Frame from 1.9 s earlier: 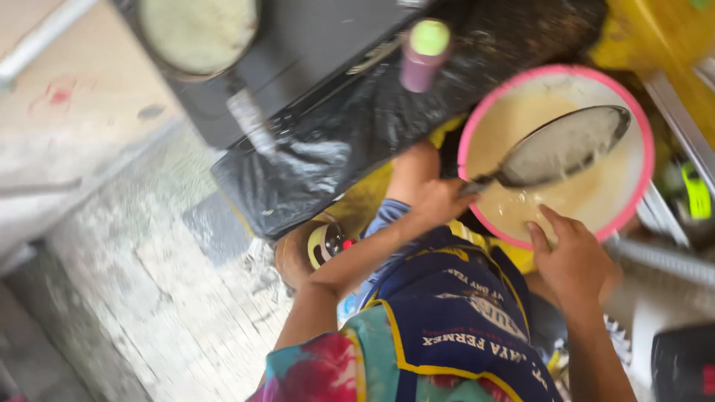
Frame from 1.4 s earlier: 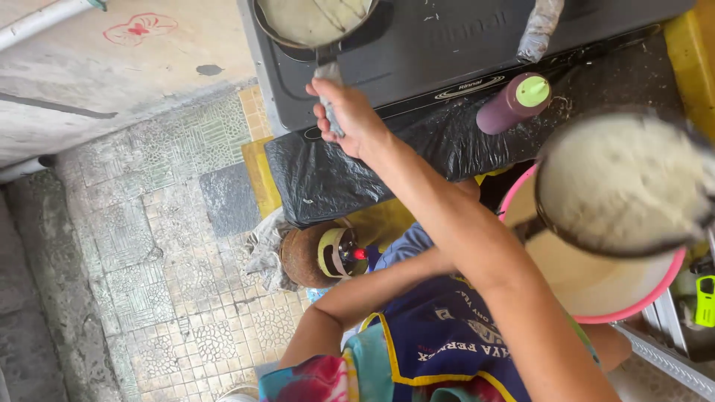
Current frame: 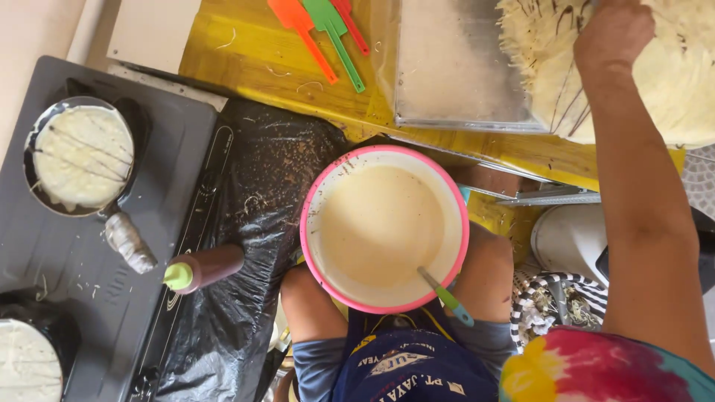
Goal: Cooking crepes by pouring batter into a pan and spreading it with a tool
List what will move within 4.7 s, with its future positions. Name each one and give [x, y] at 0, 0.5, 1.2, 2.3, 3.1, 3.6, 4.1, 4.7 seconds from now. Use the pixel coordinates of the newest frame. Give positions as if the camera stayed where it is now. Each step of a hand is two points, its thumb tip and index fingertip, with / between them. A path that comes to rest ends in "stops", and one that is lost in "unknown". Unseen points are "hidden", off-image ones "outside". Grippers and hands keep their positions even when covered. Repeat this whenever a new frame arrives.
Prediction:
black crepe pan with wrapped handle: hidden hidden outside [386, 314] [149, 355] [272, 305] [351, 265] [343, 258]
sauce squeeze bottle with green cap: [206, 268] [206, 268] [206, 268] [423, 305] [253, 298] [202, 301] stops
ladle with green handle: [442, 294] [442, 294] [442, 294] [442, 294] hidden hidden [463, 270] [409, 287]

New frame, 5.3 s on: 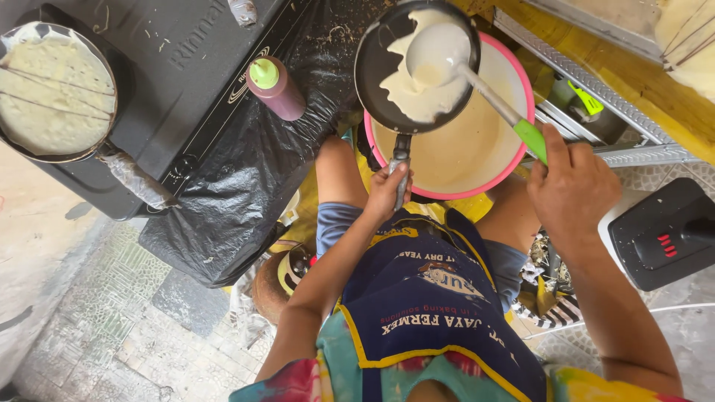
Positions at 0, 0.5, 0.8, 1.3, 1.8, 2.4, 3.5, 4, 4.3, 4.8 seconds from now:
black crepe pan with wrapped handle: [417, 67] [455, 115] [466, 116] [452, 107] [461, 117] [453, 97] outside outside stops
ladle with green handle: [492, 98] [506, 120] [522, 119] [538, 114] [478, 174] [486, 187] stops
left hand: [405, 165]/[411, 176] [422, 157]/[411, 175] [421, 180]/[411, 192] [414, 177]/[399, 187] [394, 172]/[384, 164] [388, 163]/[378, 159] outside [300, 15]/[344, 26] [335, 101]/[366, 109] [438, 114]/[438, 106]
right hand: [553, 159]/[548, 126] [537, 175]/[548, 147] [545, 177]/[559, 152] [558, 176]/[571, 151] [500, 190]/[492, 181] [459, 162]/[469, 141] outside outside outside outside

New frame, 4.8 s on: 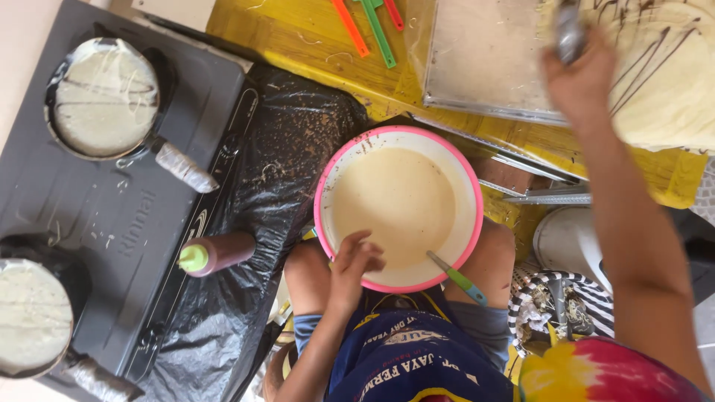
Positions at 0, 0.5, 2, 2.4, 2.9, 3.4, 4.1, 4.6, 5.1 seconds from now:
black crepe pan with wrapped handle: [567, 22] [218, 206] [324, 283] [105, 355] [308, 273] [362, 234] [324, 232] [337, 214] [386, 268]
sauce squeeze bottle with green cap: [218, 254] [218, 254] [427, 291] [242, 229] [219, 227] stops
ladle with green handle: [454, 275] [454, 275] [454, 275] [445, 272] [434, 269] [473, 244] [422, 233] [413, 260] [444, 246]
left hand: [368, 246]/[369, 233] [334, 318]/[312, 295] [338, 348]/[343, 351] outside [319, 362]/[306, 351] [335, 295]/[314, 296] [320, 284]/[321, 298] [364, 294]/[363, 298] [371, 299]/[364, 309]
right hand: [556, 60]/[564, 39] [329, 276]/[315, 290] [398, 304]/[432, 277] [236, 252]/[235, 209] [444, 274]/[448, 272] [527, 275]/[522, 258] [495, 287]/[468, 259] [497, 328]/[464, 292] [495, 303]/[491, 269]

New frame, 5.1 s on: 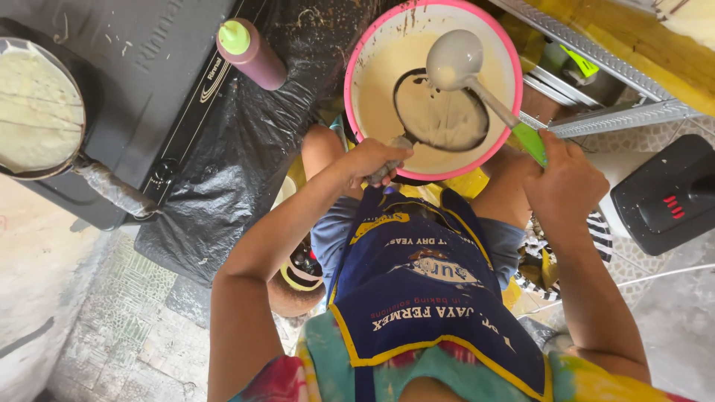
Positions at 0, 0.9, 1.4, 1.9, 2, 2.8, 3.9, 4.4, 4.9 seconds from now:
black crepe pan with wrapped handle: [34, 108] [34, 108] [34, 108] [34, 108] [34, 108] [0, 148] outside outside outside
black crepe pan with wrapped handle: [440, 111] [464, 101] [462, 100] [426, 90] [423, 87] [246, 19] [35, 108] stops
ladle with green handle: [497, 107] [509, 104] [480, 154] [471, 165] [470, 166] hidden [487, 166] stops
left hand: [413, 152]/[401, 166] [410, 176]/[399, 188] [367, 162]/[356, 147] [363, 155]/[358, 149] [369, 156]/[362, 150] [249, 154]/[260, 166] [246, 197]/[275, 201] [279, 164]/[303, 175] [376, 125]/[373, 112]
right hand: [540, 168]/[545, 130] [548, 161]/[563, 130] [500, 172]/[498, 160] [478, 175]/[480, 163] [471, 170]/[482, 153] [40, 190]/[49, 194] outside outside outside

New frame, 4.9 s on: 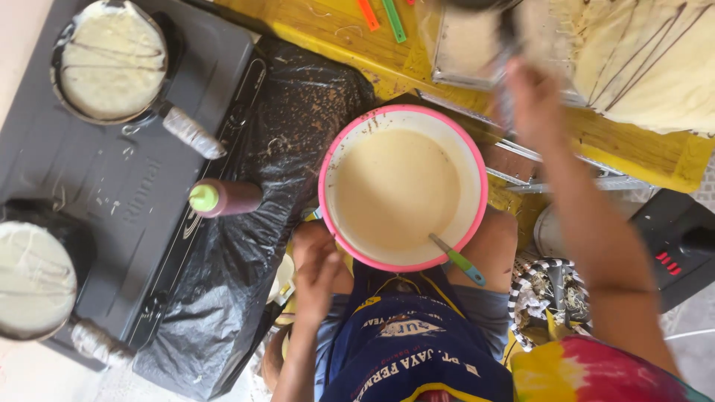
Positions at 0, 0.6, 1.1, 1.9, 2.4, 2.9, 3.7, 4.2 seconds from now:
black crepe pan with wrapped handle: [483, 4] [38, 368] [277, 247] [375, 232] [122, 303] [315, 222] [360, 191] [336, 187]
sauce squeeze bottle with green cap: [226, 198] [226, 198] [342, 214] [453, 270] [231, 207] [217, 209] stops
ladle with green handle: [455, 258] [455, 258] [455, 258] [455, 258] [444, 255] [433, 252] [432, 248] [402, 228]
left hand: [331, 256]/[329, 239] [217, 380]/[209, 383] [295, 337]/[299, 361] [358, 309]/[360, 323] [237, 390]/[245, 384] [317, 331]/[308, 336] [331, 257]/[320, 271] [317, 262]/[331, 277]
right hand: [509, 65]/[491, 84] [228, 225]/[245, 161] [319, 232]/[336, 184] [425, 279]/[448, 244] [227, 232]/[230, 186] [455, 250]/[456, 235] [511, 268]/[497, 234] [486, 250]/[463, 227]

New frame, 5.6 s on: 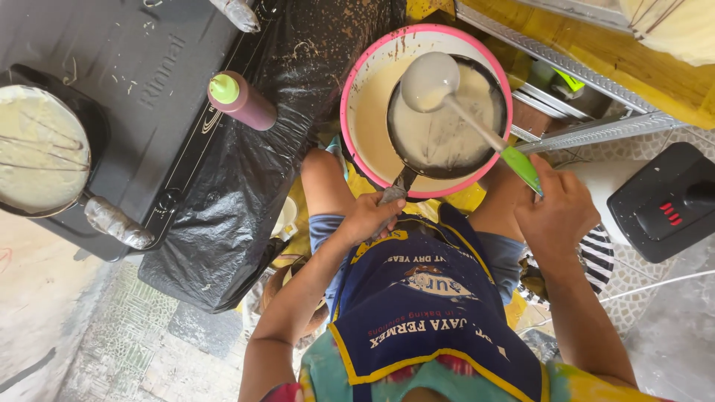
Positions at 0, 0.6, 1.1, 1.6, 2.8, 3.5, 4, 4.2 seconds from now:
black crepe pan with wrapped handle: [447, 117] [416, 100] [429, 123] [430, 119] outside outside outside outside
ladle with green handle: [480, 128] [509, 120] [463, 176] [463, 184] [474, 190] stops
left hand: [404, 201]/[395, 212] [381, 189]/[366, 200] [365, 185]/[350, 184] [371, 180]/[357, 188] outside/[267, 16] outside [316, 113]/[356, 111] [360, 129]/[382, 131]
right hand: [539, 185]/[539, 154] [546, 183]/[554, 154] [485, 191]/[483, 181] [464, 199]/[470, 172] outside [681, 12]/[677, 6] outside outside

